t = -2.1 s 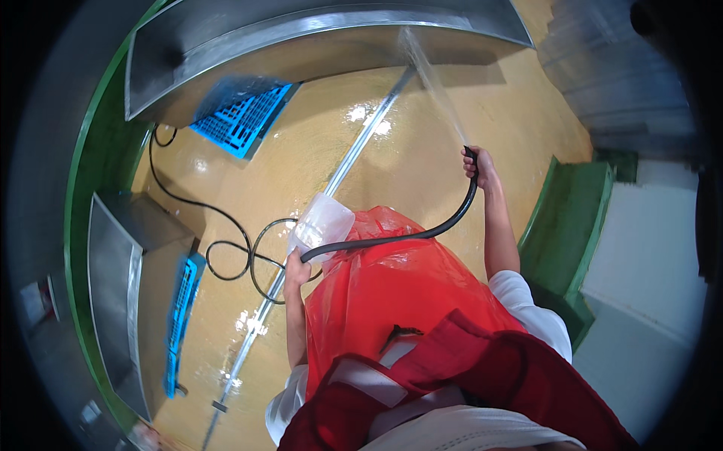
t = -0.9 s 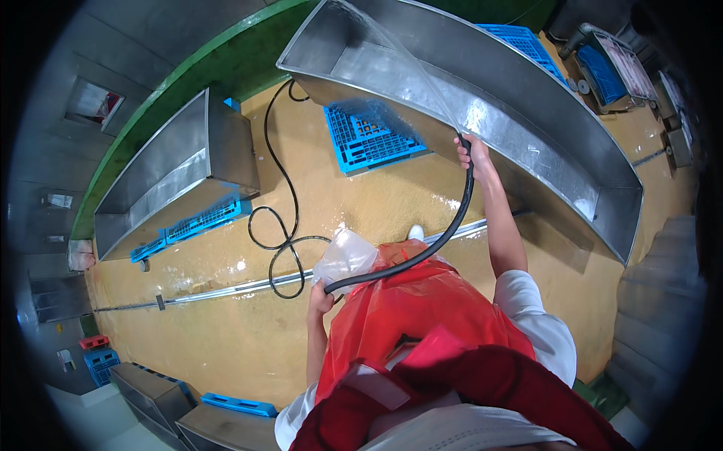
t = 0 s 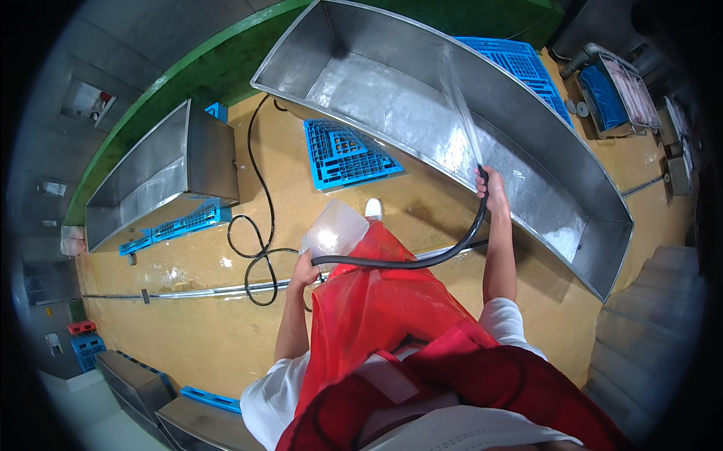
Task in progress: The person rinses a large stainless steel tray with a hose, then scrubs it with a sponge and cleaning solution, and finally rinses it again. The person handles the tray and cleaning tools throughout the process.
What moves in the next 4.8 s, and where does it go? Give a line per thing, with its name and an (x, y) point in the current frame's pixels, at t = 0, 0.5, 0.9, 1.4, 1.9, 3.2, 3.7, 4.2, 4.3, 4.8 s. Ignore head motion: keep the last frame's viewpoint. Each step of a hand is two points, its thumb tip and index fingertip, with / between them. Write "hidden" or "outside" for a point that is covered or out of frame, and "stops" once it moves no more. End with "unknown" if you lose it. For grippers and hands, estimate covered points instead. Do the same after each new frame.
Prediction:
black rubber hose: (429, 262) (445, 213) (445, 181) (482, 188) (478, 185) (446, 170) (437, 157) (450, 167) (455, 171) (452, 174)
translucent plastic scoop container: (333, 232) (347, 208) (353, 200) (389, 195) (397, 200) (376, 205) (371, 208) (375, 199) stops
left hand: (315, 264)/(316, 255) (329, 240)/(332, 233) (341, 234)/(342, 228) (380, 230)/(379, 222) (391, 238)/(392, 230) (379, 245)/(377, 237) (376, 248)/(373, 241) (376, 239)/(374, 232) (376, 234)/(373, 228) (373, 233)/(372, 226)
right hand: (486, 167)/(477, 171) (482, 115)/(476, 121) (464, 80)/(459, 86) (530, 130)/(525, 131) (515, 117)/(513, 117) (466, 79)/(465, 82) (444, 59)/(444, 61) (493, 97)/(492, 98) (506, 106)/(505, 108) (496, 101)/(496, 103)

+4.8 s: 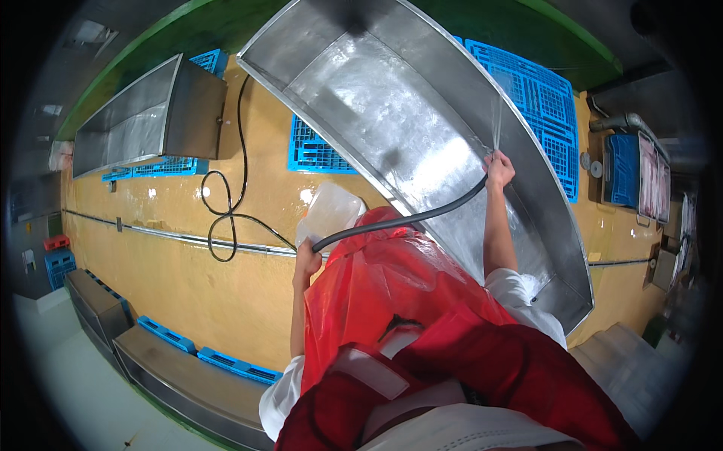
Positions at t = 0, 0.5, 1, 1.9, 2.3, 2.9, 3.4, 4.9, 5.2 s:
black rubber hose: (411, 219) (396, 203) (416, 213) (400, 207) (394, 203) (422, 231) (422, 225) (430, 268) (434, 275)
translucent plastic scoop container: (330, 214) (317, 225) (328, 213) (320, 224) (317, 230) (339, 212) (337, 210) (344, 258) (351, 265)
left hand: (314, 252)/(316, 244) (313, 265)/(314, 254) (316, 252)/(316, 246) (312, 265)/(314, 254) (314, 271)/(313, 258) (317, 245)/(320, 238) (314, 246)/(320, 238) (331, 296)/(336, 285) (335, 302)/(341, 290)
right hand: (496, 152)/(495, 152) (447, 90)/(447, 91) (503, 156)/(503, 154) (462, 105)/(460, 105) (447, 94)/(446, 94) (513, 201)/(512, 200) (505, 167)/(502, 167) (462, 153)/(460, 152) (470, 165)/(467, 164)

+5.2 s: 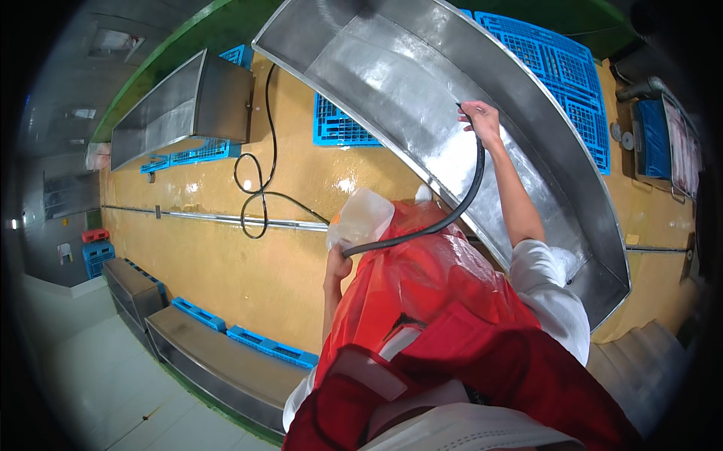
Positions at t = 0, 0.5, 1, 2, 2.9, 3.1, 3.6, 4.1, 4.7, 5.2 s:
black rubber hose: (441, 224) (453, 267) (469, 306) (534, 367) (539, 409) (544, 407) (564, 394) stops
translucent plastic scoop container: (360, 220) (378, 260) (396, 301) (484, 363) (516, 400) (520, 395) (543, 390) (539, 386) (532, 384) (531, 382)
left hand: (343, 257)/(350, 246) (363, 293)/(368, 283) (379, 330)/(384, 322) (460, 385)/(466, 379) (495, 413)/(498, 409) (498, 410)/(502, 406) (525, 406)/(527, 402) (518, 404)/(523, 399) (511, 401)/(516, 397) (512, 400)/(515, 395)
right hand: (464, 104)/(463, 106) (496, 153)/(494, 152) (545, 225)/(543, 221) (594, 319)/(594, 316) (593, 377)/(593, 375) (599, 369)/(599, 366) (609, 359)/(608, 356) (613, 350)/(612, 348) stops

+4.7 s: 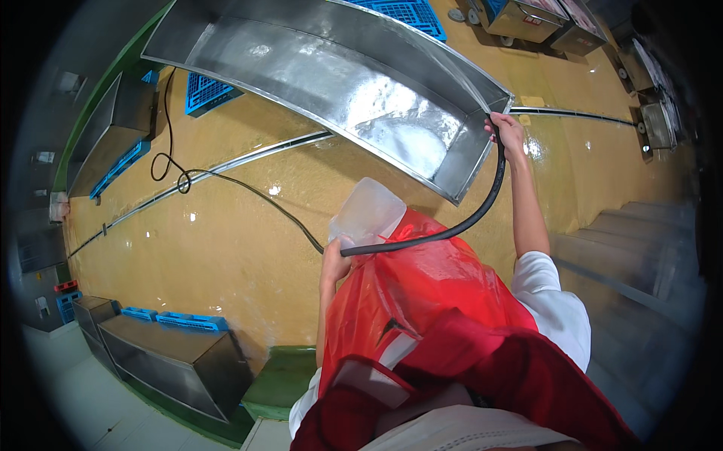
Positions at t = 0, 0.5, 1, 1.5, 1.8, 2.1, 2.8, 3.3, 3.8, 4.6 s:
black rubber hose: (454, 231) (456, 230) (453, 236) (454, 244) (451, 245) (451, 245) (458, 246) (454, 248) (449, 237) (452, 237)
right hand: (493, 114)/(491, 115) (494, 115)/(492, 115) (529, 179)/(525, 180) (532, 182)/(529, 182) (522, 167)/(519, 166) (514, 153)/(512, 153) (535, 185)/(532, 185) (516, 162)/(514, 162) (492, 124)/(490, 124) (498, 132)/(497, 134)

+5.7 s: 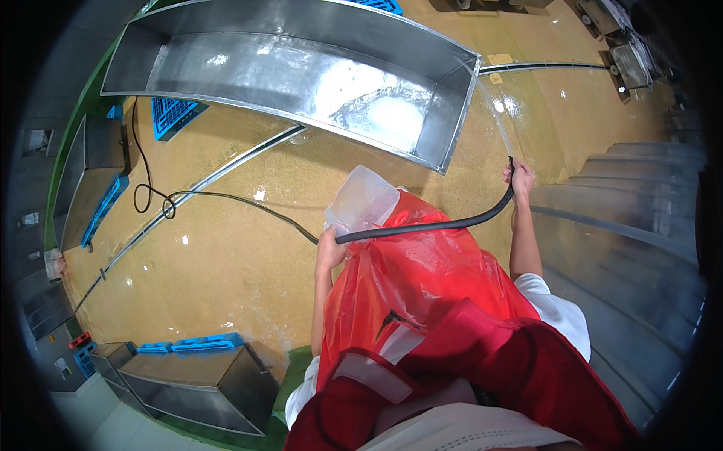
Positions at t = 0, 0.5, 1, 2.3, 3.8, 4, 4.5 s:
black rubber hose: (452, 224) (452, 224) (449, 221) (430, 202) (384, 190) (372, 181) (295, 126)
translucent plastic scoop container: (361, 202) (361, 201) (359, 201) (344, 207) (311, 221) (306, 219) (271, 190)
left hand: (349, 237)/(345, 228) (348, 236)/(344, 227) (347, 237)/(342, 228) (339, 244)/(336, 236) (315, 258)/(310, 246) (311, 255)/(306, 246) (285, 225)/(281, 219)
right hand: (515, 159)/(512, 161) (516, 156)/(513, 158) (502, 137)/(499, 138) (436, 75)/(434, 75) (379, 52)/(382, 54) (352, 41)/(356, 43) (237, 19)/(240, 21)

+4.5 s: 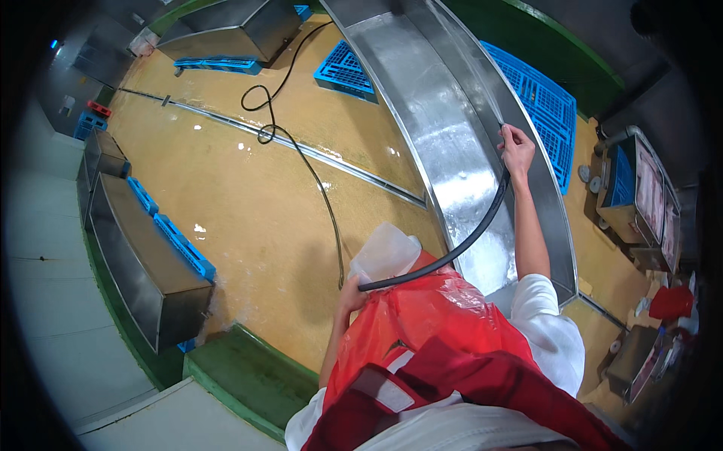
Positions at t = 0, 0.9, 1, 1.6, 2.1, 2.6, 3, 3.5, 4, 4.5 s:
black rubber hose: (456, 251) (451, 220) (453, 222) (444, 237) (399, 306) (367, 329) (336, 296) (303, 276) (275, 273) (278, 280)
translucent plastic scoop container: (384, 255) (381, 244) (382, 244) (377, 258) (324, 313) (300, 313) (277, 298) (252, 274) (238, 269) (234, 266)
left hand: (369, 289)/(370, 281) (375, 281)/(369, 275) (375, 282)/(370, 275) (367, 296)/(364, 287) (308, 345)/(310, 340) (285, 340)/(286, 335) (266, 327)/(268, 325) (239, 304)/(240, 300) (224, 297)/(226, 292) (217, 292)/(222, 286)
right hand: (506, 128)/(504, 128) (466, 97)/(463, 98) (466, 100)/(464, 101) (465, 112)/(464, 114) (435, 203)/(424, 209) (423, 220)/(414, 224) (375, 190)/(366, 193) (345, 172)/(337, 173) (316, 168)/(308, 169) (343, 200)/(334, 200)

